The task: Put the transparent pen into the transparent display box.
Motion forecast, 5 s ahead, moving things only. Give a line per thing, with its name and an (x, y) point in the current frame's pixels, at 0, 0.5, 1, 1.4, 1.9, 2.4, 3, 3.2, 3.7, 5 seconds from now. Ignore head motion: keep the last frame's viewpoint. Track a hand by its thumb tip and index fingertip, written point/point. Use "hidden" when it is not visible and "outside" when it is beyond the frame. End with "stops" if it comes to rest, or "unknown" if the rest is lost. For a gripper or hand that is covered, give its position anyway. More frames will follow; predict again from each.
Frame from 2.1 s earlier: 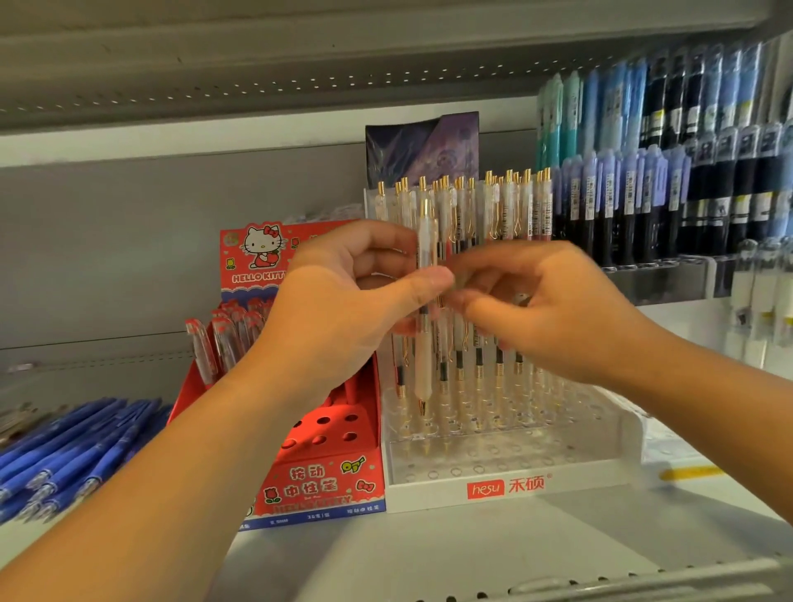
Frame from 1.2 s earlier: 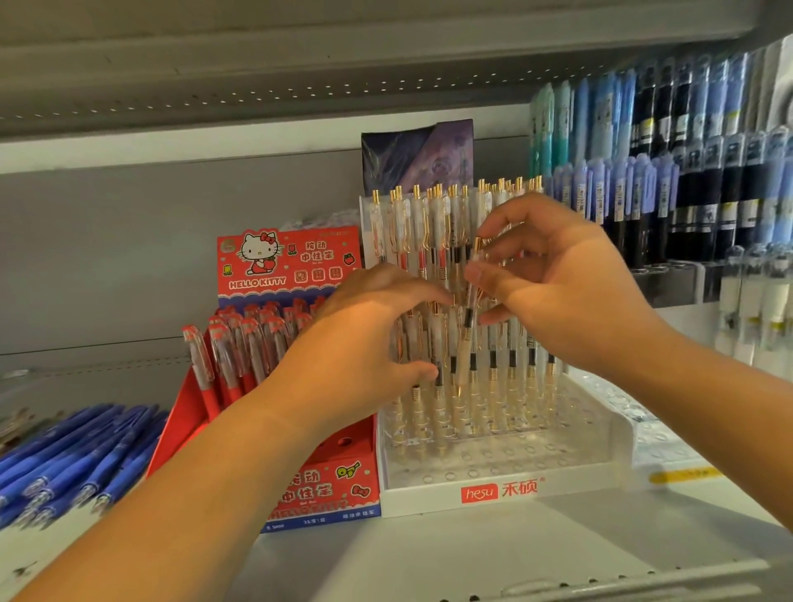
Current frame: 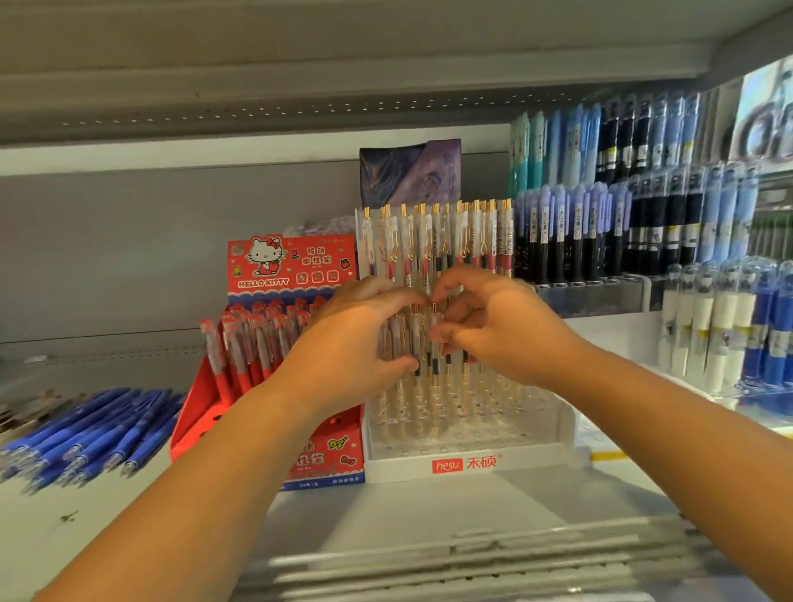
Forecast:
left hand: (419, 360)/(429, 292) (221, 415)/(215, 370) outside outside outside outside outside outside outside outside
right hand: (426, 331)/(427, 305) (283, 400)/(276, 368) outside outside outside outside outside outside outside outside

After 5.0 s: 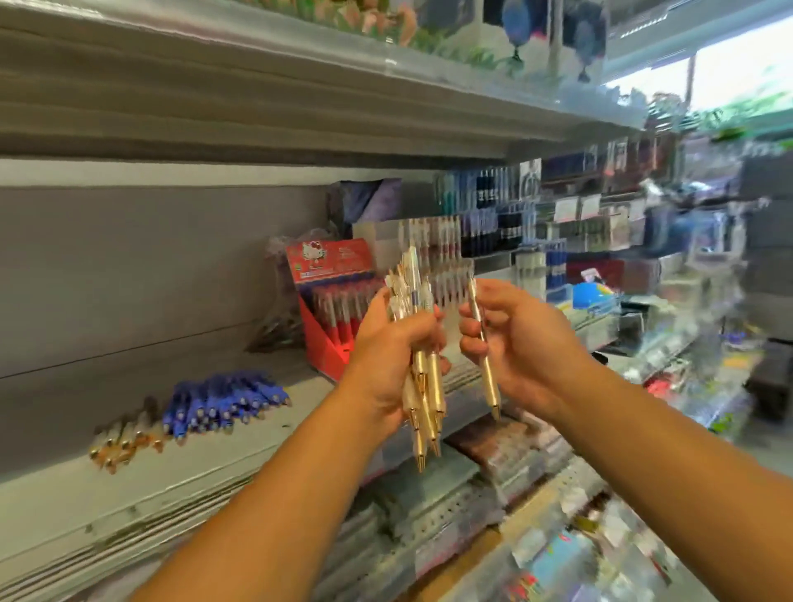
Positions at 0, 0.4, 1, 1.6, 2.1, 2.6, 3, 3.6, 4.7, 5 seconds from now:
bunch of transparent pens: (416, 357) (537, 323) (458, 255) (444, 235) (442, 251) (454, 256) (463, 265) (463, 265) (450, 263) (454, 266)
transparent pen with gold trim: (483, 348) (599, 316) (496, 272) (461, 270) (459, 289) (456, 296) hidden hidden hidden hidden
transparent pen with gold trim: hidden hidden hidden hidden hidden hidden hidden (467, 272) (461, 295) (462, 296)
left hand: (444, 342)/(437, 300) (556, 306)/(517, 264) (468, 255)/(453, 233) (448, 238)/(432, 226) (442, 256)/(429, 216) (455, 258)/(449, 222) (469, 265)/(458, 227) (472, 262)/(457, 228) (454, 267)/(446, 231) (458, 270)/(451, 233)
right hand: (469, 303)/(463, 289) (586, 278)/(576, 265) (495, 245)/(489, 237) (448, 259)/(458, 239) (447, 277)/(451, 258) (448, 286)/(445, 269) (474, 249)/(456, 235) (477, 244)/(469, 238) (451, 280)/(451, 267) (453, 277)/(451, 264)

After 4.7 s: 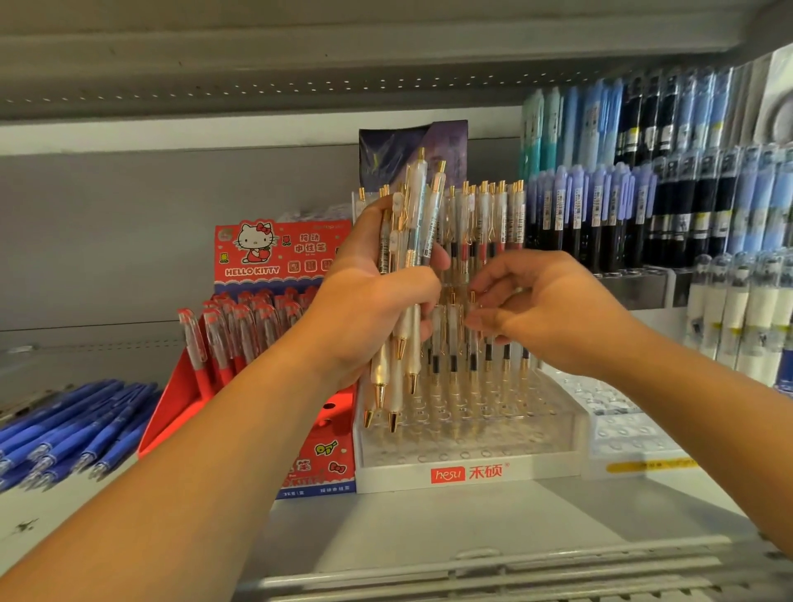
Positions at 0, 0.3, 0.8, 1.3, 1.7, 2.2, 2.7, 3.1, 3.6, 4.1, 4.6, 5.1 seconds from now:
bunch of transparent pens: (403, 292) (411, 302) (425, 330) (420, 336) (415, 329) (408, 319) (410, 316) (409, 311) (411, 323) (420, 343) (413, 329) (415, 329)
transparent pen with gold trim: hidden hidden hidden (459, 298) (472, 286) (539, 246) (501, 310) (498, 339) (496, 359) hidden hidden hidden
transparent pen with gold trim: hidden hidden hidden hidden hidden hidden hidden hidden hidden (467, 309) (520, 267) (518, 307)
left hand: (434, 300)/(439, 214) (442, 308)/(452, 220) (465, 331)/(479, 253) (467, 338)/(491, 251) (464, 309)/(428, 207) (447, 307)/(427, 211) (449, 309)/(447, 218) (451, 303)/(447, 210) (460, 313)/(442, 198) (479, 324)/(470, 229) (459, 309)/(440, 224) (470, 318)/(445, 234)
right hand: (459, 322)/(465, 294) (461, 318)/(462, 290) (469, 268)/(479, 264) (479, 271)/(468, 255) (496, 240)/(504, 234) (548, 202)/(566, 190) (477, 283)/(509, 239) (482, 319)/(496, 278) (478, 338)/(491, 299) (483, 275)/(482, 281) (537, 206)/(543, 206) (498, 262)/(517, 228)

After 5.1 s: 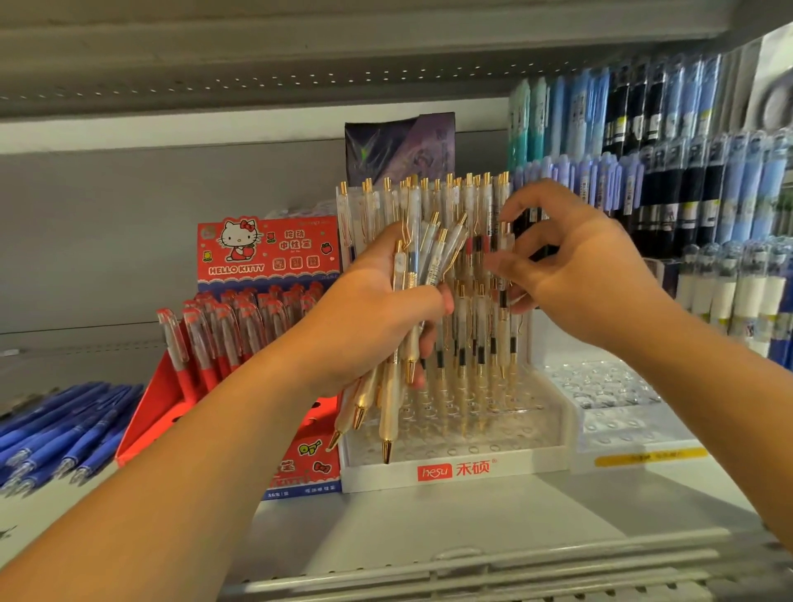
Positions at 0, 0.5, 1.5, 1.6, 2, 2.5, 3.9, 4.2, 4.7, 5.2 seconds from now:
bunch of transparent pens: (399, 325) (397, 325) (409, 339) (403, 329) (398, 317) (393, 315) (364, 295) (343, 292) (303, 310) (298, 307)
transparent pen with gold trim: (503, 300) (497, 322) hidden hidden hidden hidden hidden hidden hidden hidden
transparent pen with gold trim: hidden hidden (456, 308) (458, 293) (529, 272) (521, 306) hidden hidden hidden hidden
transparent pen with gold trim: hidden hidden hidden hidden hidden hidden (409, 273) (441, 274) (356, 333) (351, 378)
left hand: (453, 313)/(429, 228) (444, 311)/(436, 234) (472, 329)/(475, 255) (460, 318)/(463, 243) (450, 303)/(448, 231) (451, 288)/(443, 212) (402, 255)/(400, 211) (377, 270)/(387, 207) (344, 280)/(342, 225) (336, 275)/(339, 228)
right hand: (482, 256)/(500, 220) (480, 275)/(480, 246) (488, 262)/(474, 253) (507, 241)/(487, 232) (547, 205)/(527, 188) (518, 243)/(498, 233) (427, 208)/(417, 220) (433, 200)/(452, 187) (350, 275)/(379, 257) (339, 343)/(351, 318)

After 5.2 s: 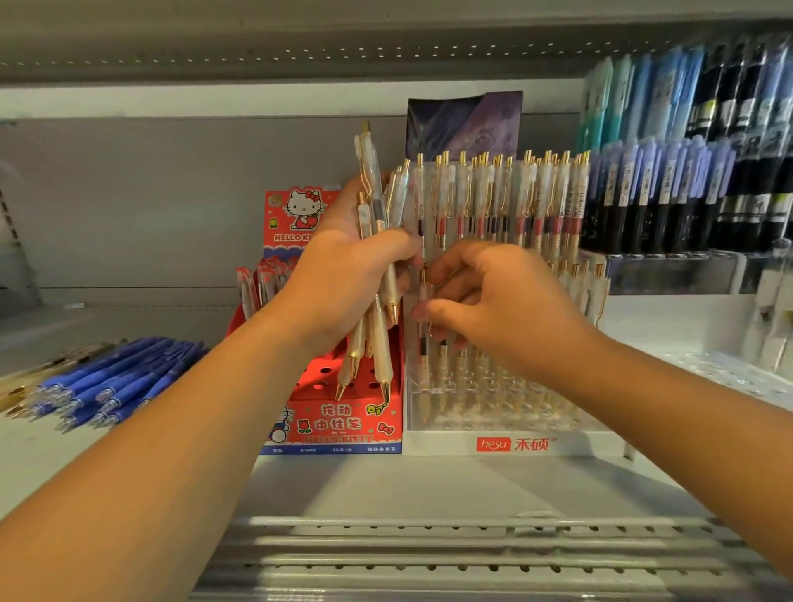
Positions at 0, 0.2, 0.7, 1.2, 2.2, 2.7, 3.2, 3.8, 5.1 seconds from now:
bunch of transparent pens: (375, 273) (381, 278) (386, 300) (394, 302) (382, 289) (387, 293) (382, 302) (380, 304) (388, 306)
transparent pen with gold trim: hidden hidden hidden (434, 273) (472, 301) (445, 345) stops
transparent pen with gold trim: hidden hidden hidden hidden hidden hidden hidden (449, 262) (467, 342)
left hand: (417, 243)/(421, 198) (425, 249)/(433, 201) (447, 286)/(464, 227) (464, 265)/(481, 237) (426, 254)/(434, 222) (442, 250)/(452, 208) (454, 259)/(469, 212) (435, 267)/(472, 227) (446, 264)/(471, 225)
right hand: (410, 311)/(423, 288) (416, 302)/(417, 280) (449, 246)/(451, 199) (484, 240)/(479, 221) (466, 249)/(490, 218) (427, 310)/(434, 274) (456, 252)/(460, 228) (495, 211)/(492, 204) (455, 271)/(454, 275)

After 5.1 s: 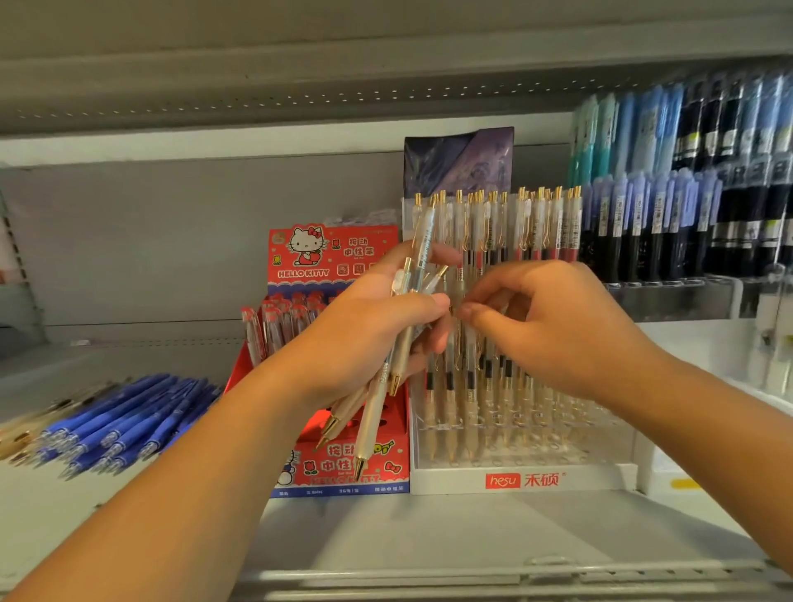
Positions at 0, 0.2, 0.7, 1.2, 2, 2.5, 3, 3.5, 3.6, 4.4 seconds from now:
bunch of transparent pens: (392, 345) (394, 346) (403, 347) (405, 332) (406, 326) (411, 324) (415, 330) (412, 325) (407, 326) (433, 331)
transparent pen with gold trim: hidden hidden (458, 282) (538, 295) (491, 380) stops
transparent pen with gold trim: hidden hidden hidden hidden (417, 374) (433, 389) (426, 386) (533, 298) (552, 299) (513, 378)
left hand: (447, 303)/(469, 263) (452, 312)/(478, 256) (452, 329)/(485, 255) (446, 298)/(463, 252) (441, 294)/(460, 263) (463, 310)/(478, 265) (469, 314)/(492, 256) (461, 294)/(478, 277) (459, 292)/(468, 275) (453, 301)/(483, 283)
right hand: (456, 307)/(455, 311) (453, 284)/(444, 279) (503, 236)/(494, 239) (553, 224)/(560, 215) (478, 341)/(490, 320) (460, 289)/(448, 290) (472, 317)/(464, 313) (573, 224)/(564, 218) (578, 226)/(572, 218) (502, 325)/(496, 304)

